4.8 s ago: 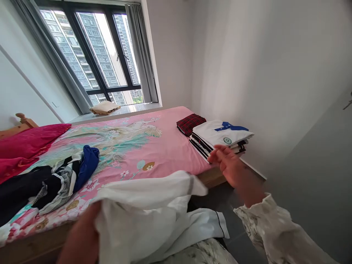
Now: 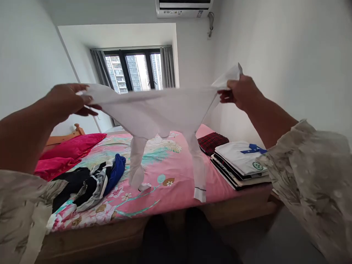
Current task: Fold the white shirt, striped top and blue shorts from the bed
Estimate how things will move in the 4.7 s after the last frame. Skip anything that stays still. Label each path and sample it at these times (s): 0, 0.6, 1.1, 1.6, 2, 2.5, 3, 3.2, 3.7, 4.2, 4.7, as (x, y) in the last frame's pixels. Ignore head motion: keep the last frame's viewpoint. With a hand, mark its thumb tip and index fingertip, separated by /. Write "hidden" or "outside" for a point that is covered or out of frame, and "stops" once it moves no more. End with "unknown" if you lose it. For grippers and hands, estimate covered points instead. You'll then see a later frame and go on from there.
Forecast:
white button-up shirt with dark trim: (164, 114) (176, 179) (186, 231) (181, 226) (177, 230) (177, 230) (174, 226) (176, 226) stops

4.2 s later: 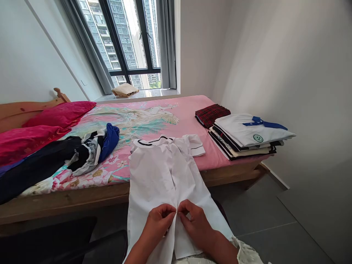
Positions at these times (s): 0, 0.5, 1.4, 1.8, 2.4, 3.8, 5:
left hand: (176, 212)/(177, 215) (175, 214)/(176, 218) (176, 215)/(180, 213) (175, 218)/(178, 222) (170, 194)/(167, 203) (168, 193)/(167, 202) (171, 196)/(172, 195)
right hand: (181, 213)/(180, 215) (182, 212)/(181, 213) (180, 212)/(185, 211) (180, 195)/(182, 201) (170, 205)/(170, 211) (178, 192)/(173, 195) (176, 195)/(173, 197)

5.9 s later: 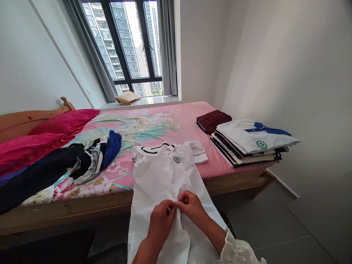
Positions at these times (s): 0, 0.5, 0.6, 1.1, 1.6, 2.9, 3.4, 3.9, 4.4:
white button-up shirt with dark trim: (173, 197) (173, 196) (173, 197) (172, 195) (170, 199) (166, 188) (167, 188) stops
left hand: (174, 206)/(175, 208) (175, 206)/(176, 206) (174, 206)/(177, 203) (171, 207)/(174, 204) (137, 197)/(137, 201) (158, 170)/(159, 174) (168, 183)/(168, 180) (166, 185)/(167, 181) (165, 189)/(167, 191)
right hand: (178, 203)/(181, 203) (178, 202)/(183, 201) (178, 203)/(183, 202) (185, 192)/(187, 192) (200, 174)/(201, 178) (174, 175)/(171, 174) (174, 179)/(171, 180) (171, 184)/(170, 184) (172, 190)/(169, 191)

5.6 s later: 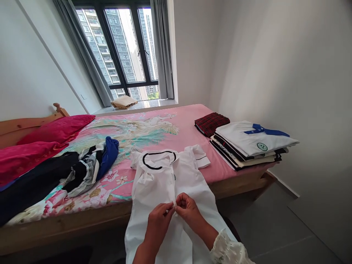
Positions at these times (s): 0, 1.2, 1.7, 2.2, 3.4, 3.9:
white button-up shirt with dark trim: (172, 207) (174, 208) (170, 201) (171, 198) (169, 198) (171, 193)
left hand: (174, 209)/(175, 207) (122, 203)/(121, 206) (158, 179)/(161, 179) (153, 176)/(157, 174) (169, 183)/(169, 185) (173, 165)/(171, 170)
right hand: (176, 208)/(179, 205) (216, 178)/(217, 180) (176, 170)/(181, 178) (178, 166)/(181, 173) (172, 173)/(175, 175) (186, 171)/(184, 172)

